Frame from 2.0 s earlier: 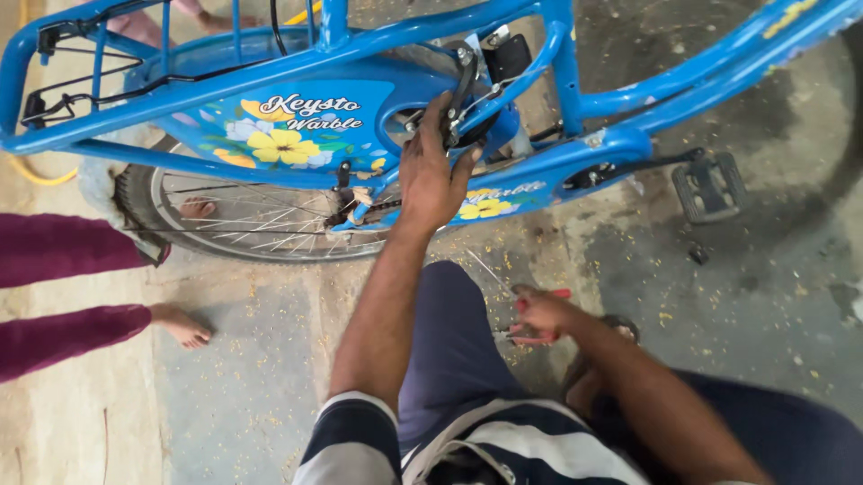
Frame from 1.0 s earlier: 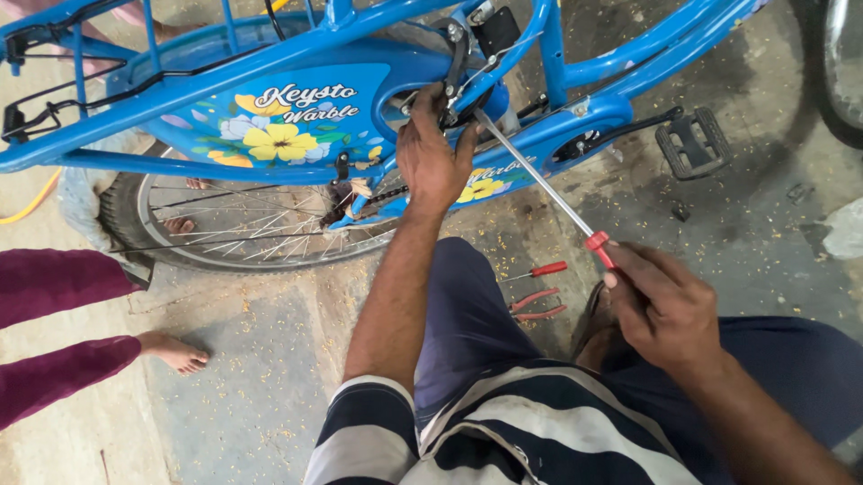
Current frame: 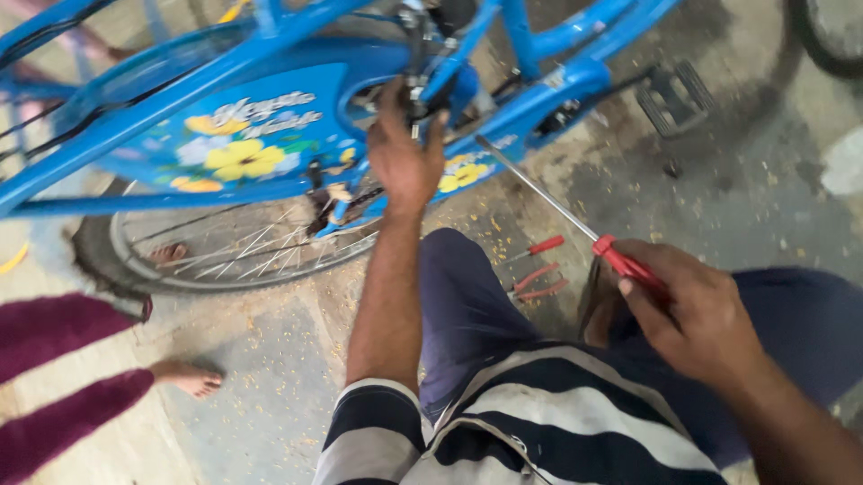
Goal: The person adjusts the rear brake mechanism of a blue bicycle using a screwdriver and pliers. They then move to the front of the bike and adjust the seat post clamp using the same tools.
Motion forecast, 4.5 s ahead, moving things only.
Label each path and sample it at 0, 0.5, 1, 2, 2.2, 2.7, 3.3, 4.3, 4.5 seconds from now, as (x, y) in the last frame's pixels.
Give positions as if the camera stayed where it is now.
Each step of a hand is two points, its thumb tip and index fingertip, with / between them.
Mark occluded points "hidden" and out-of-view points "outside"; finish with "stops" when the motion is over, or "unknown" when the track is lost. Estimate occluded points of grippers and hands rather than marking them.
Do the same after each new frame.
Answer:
long red-handled screwdriver: (577, 225) (526, 270) (520, 263) (542, 222) stops
red-handled pliers: (534, 286) (534, 286) (534, 286) (528, 274) (525, 283) (519, 159) (499, 48) (529, 132) (519, 55)
left hand: (444, 116)/(393, 79) (421, 120)/(397, 101) (420, 119)/(400, 104) (399, 131)/(381, 123) (414, 128)/(395, 109) (415, 111)/(392, 88) (416, 106)/(390, 72) (414, 106)/(391, 64) (416, 105)/(392, 62)
right hand: (623, 286)/(617, 246) (522, 287)/(531, 271) (520, 285)/(520, 261) (516, 287)/(516, 280) (506, 292)/(512, 286) (533, 211)/(510, 162) (532, 98)/(526, 67) (559, 183)/(536, 140) (547, 80)/(543, 36)

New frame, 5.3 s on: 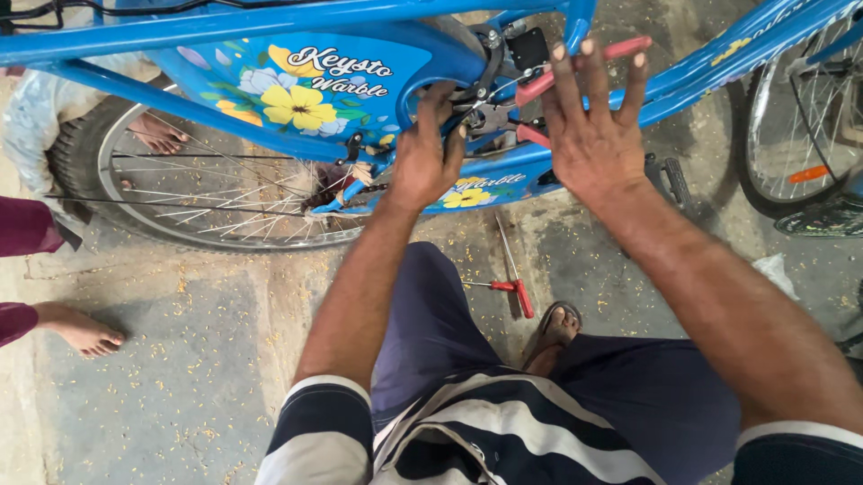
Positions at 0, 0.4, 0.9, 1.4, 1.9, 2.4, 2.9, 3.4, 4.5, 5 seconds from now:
red-handled pliers: (542, 105) (538, 104) (532, 103) (525, 103) stops
left hand: (460, 129)/(440, 78) (465, 137)/(437, 95) (476, 139)/(455, 96) (473, 134)/(456, 104) (474, 135)/(456, 105) (474, 134)/(456, 100) (478, 136)/(456, 104) (475, 136)/(456, 104) (473, 133)/(454, 99) (469, 138)/(455, 107)
right hand: (558, 119)/(562, 92) (555, 116)/(567, 104) (543, 118)/(560, 104) (541, 105)/(553, 50) (557, 88)/(562, 62) (574, 93)/(586, 83) (566, 103)/(579, 100) (559, 95)/(565, 61) (567, 86)/(559, 43) (565, 71)/(570, 50)

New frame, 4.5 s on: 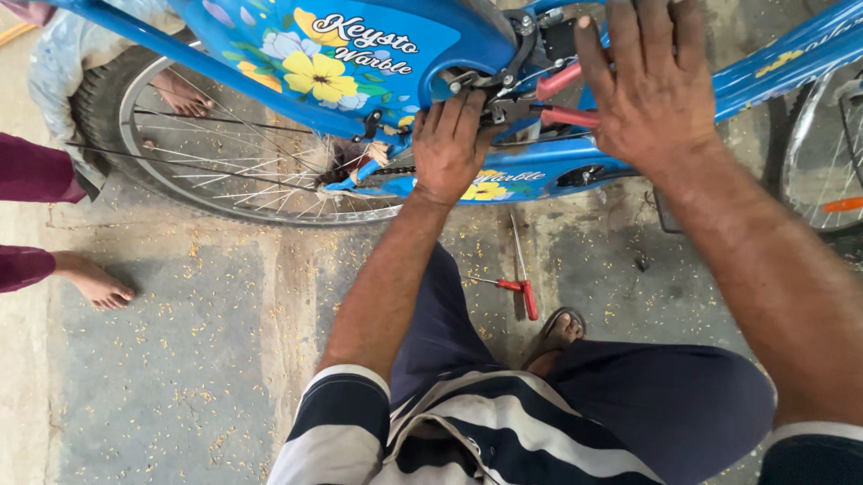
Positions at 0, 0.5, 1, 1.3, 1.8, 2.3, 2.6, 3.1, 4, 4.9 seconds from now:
red-handled pliers: (556, 98) (554, 93) (555, 91) (557, 93) (558, 100) (560, 95) (559, 95) (582, 90) (513, 293) (498, 315)
left hand: (496, 126)/(480, 88) (491, 131)/(480, 97) (498, 126)/(480, 93) (502, 126)/(483, 92) (507, 130)/(486, 91) (508, 131)/(487, 95) (506, 132)/(487, 95) (494, 128)/(485, 96) (473, 136)/(472, 104) (497, 133)/(477, 107)
right hand: (599, 85)/(596, 39) (599, 70)/(606, 48) (594, 60)/(590, 49) (588, 75)/(600, 78) (600, 81)/(598, 58) (627, 72)/(636, 29) (633, 71)/(638, 30) (662, 60)/(673, 16) (490, 306)/(520, 267) (493, 322)/(503, 296)

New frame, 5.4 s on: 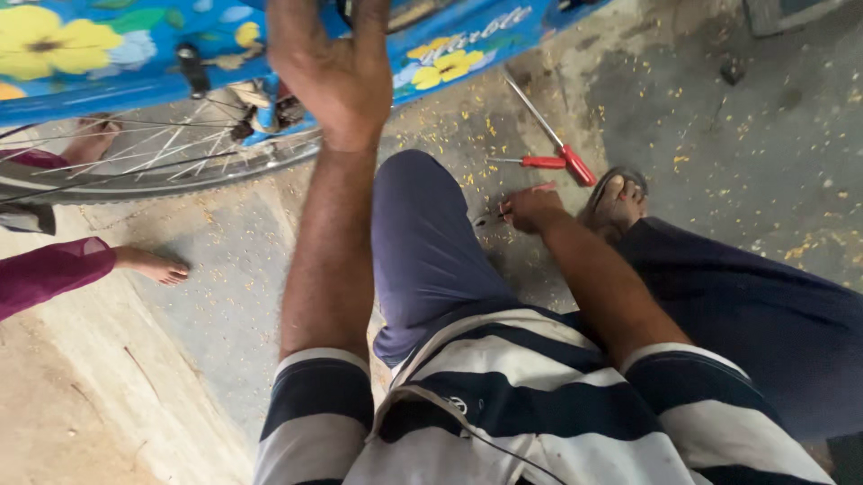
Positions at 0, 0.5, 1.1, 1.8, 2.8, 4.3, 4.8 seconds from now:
right hand: (501, 218)/(499, 205) (444, 105)/(442, 86) outside unknown

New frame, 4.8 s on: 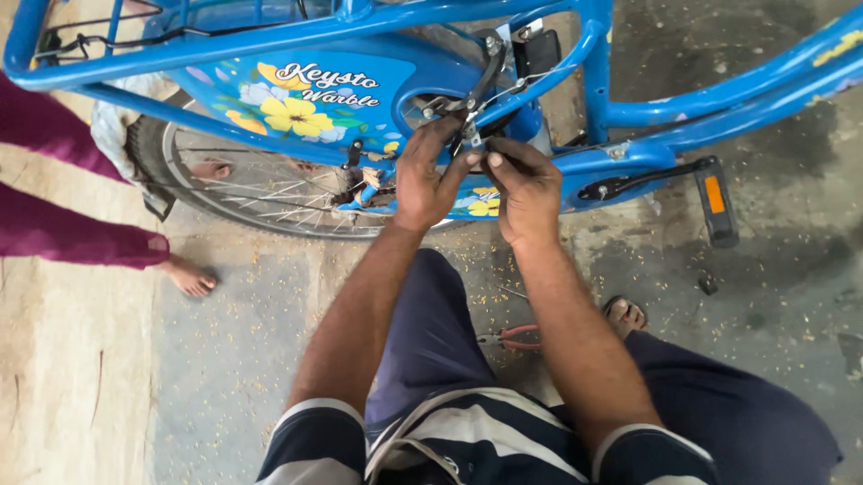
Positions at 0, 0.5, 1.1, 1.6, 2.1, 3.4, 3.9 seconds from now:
left hand: (473, 150)/(458, 121) (454, 141)/(451, 122) (454, 141)/(451, 123) (455, 140)/(452, 123) (456, 140)/(452, 124) (467, 144)/(459, 129) (464, 143)/(462, 134)
right hand: (491, 155)/(493, 140) (475, 144)/(486, 138) (480, 137)/(501, 139) (482, 134)/(508, 139) (483, 140)/(504, 142) (505, 134)/(501, 137) (495, 136)/(496, 136)

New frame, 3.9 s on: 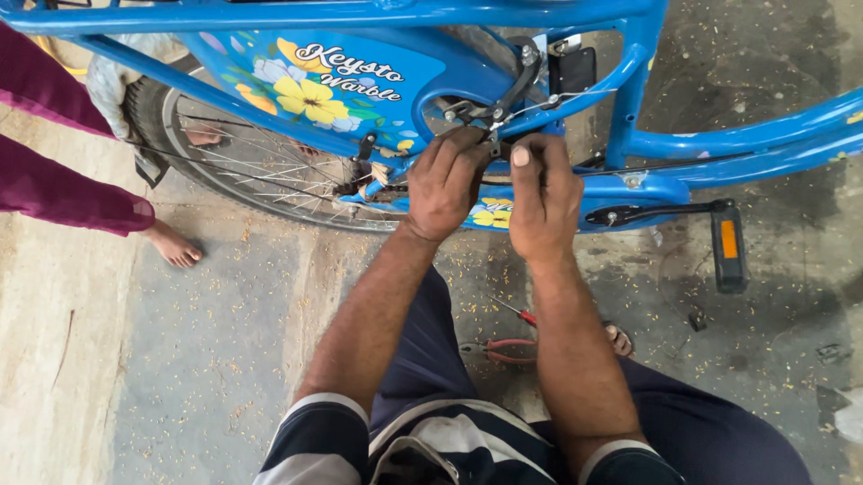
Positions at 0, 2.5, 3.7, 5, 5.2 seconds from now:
left hand: (483, 152)/(484, 143) (464, 168)/(463, 164) (511, 157)/(513, 149) (524, 162)/(526, 151) (522, 163)/(524, 150)
right hand: (519, 150)/(518, 150) (435, 354)/(427, 348) (511, 252)/(511, 241) (545, 174)/(541, 157) (541, 185)/(541, 168)

